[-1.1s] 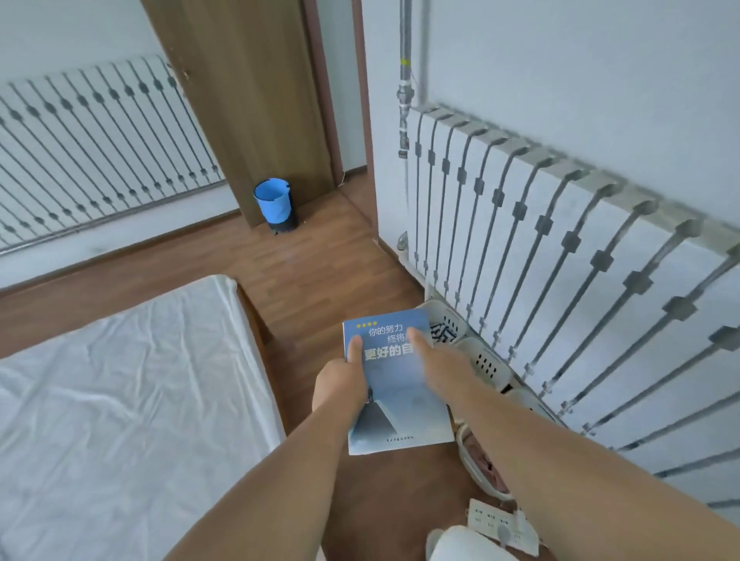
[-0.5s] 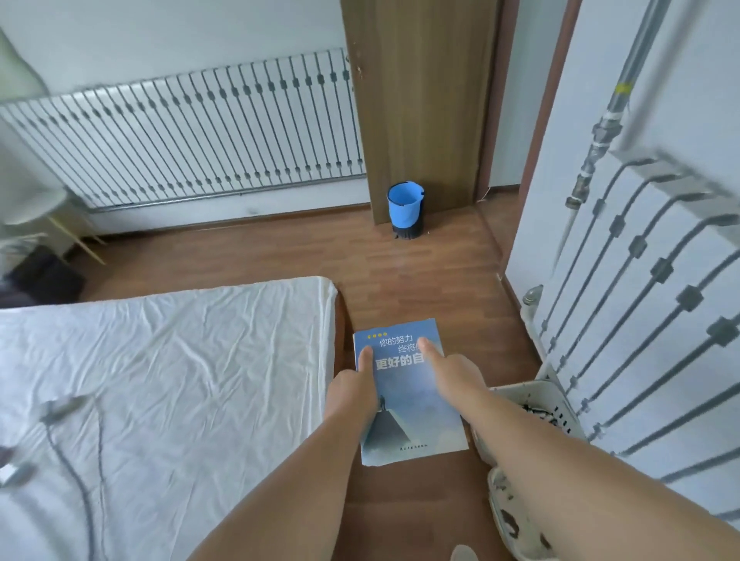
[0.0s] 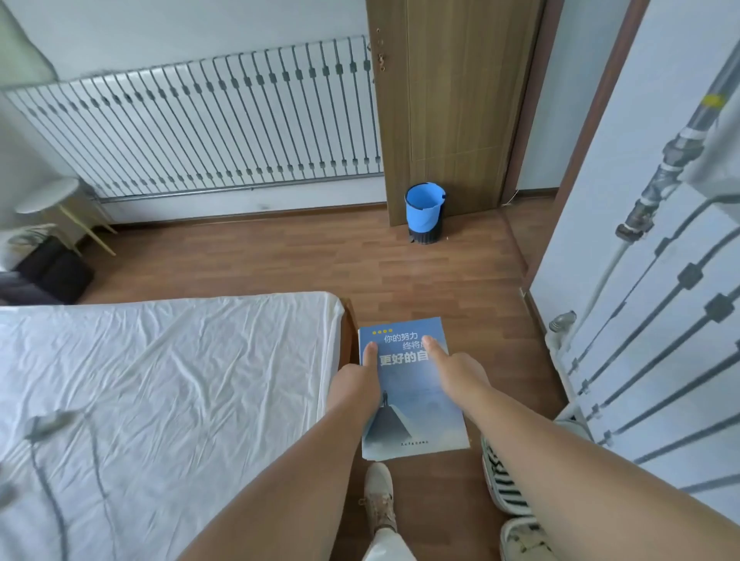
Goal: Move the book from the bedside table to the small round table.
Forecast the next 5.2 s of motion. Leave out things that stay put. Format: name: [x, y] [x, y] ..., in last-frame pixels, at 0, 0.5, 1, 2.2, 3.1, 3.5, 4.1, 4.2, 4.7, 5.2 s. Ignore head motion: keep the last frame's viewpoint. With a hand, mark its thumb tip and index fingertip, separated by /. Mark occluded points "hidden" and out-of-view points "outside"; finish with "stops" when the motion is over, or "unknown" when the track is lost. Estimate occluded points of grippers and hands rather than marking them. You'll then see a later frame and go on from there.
stack of blue-covered books: [412, 386] [375, 272] [349, 240] [339, 149] [221, 158] [187, 158] [134, 161] [122, 163] [84, 165] [47, 164]
left hand: [370, 342]/[375, 385] [351, 238]/[350, 273] [324, 215]/[327, 244] [317, 136]/[324, 155] [194, 153]/[209, 169] [158, 154]/[177, 167] [104, 157]/[123, 170] [91, 159]/[110, 171] [56, 164]/[71, 175] [18, 164]/[36, 176]
right hand: [428, 336]/[438, 380] [395, 238]/[399, 273] [358, 206]/[370, 234] [338, 126]/[350, 147] [208, 138]/[226, 157] [169, 144]/[188, 160] [119, 148]/[140, 161] [106, 149]/[128, 163] [73, 152]/[93, 158] [33, 152]/[54, 159]

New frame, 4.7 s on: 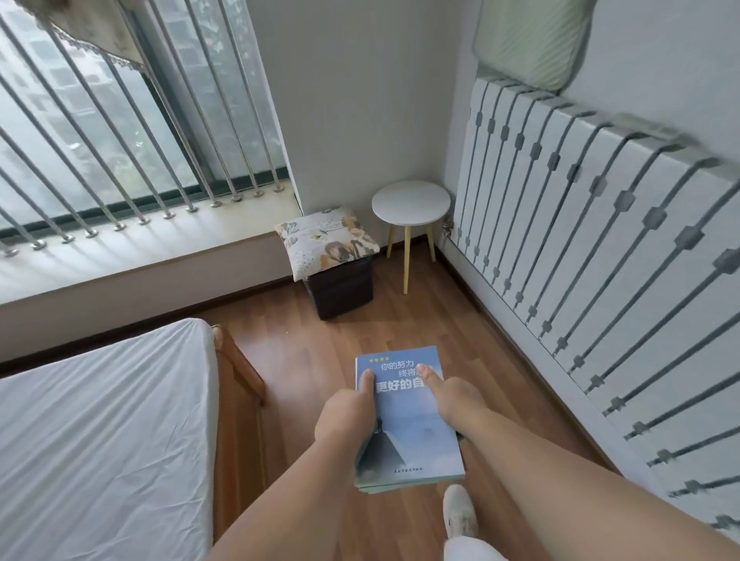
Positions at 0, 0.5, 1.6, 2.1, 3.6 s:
stack of blue-covered books: [406, 416] [388, 287] [357, 194] [383, 161] [396, 188]
left hand: [367, 371]/[368, 408] [354, 263]/[358, 292] [341, 173]/[338, 193] [363, 158]/[362, 167] [384, 191]/[383, 198]
right hand: [419, 364]/[439, 406] [393, 250]/[407, 277] [364, 166]/[380, 192] [398, 150]/[398, 176] [417, 172]/[415, 183]

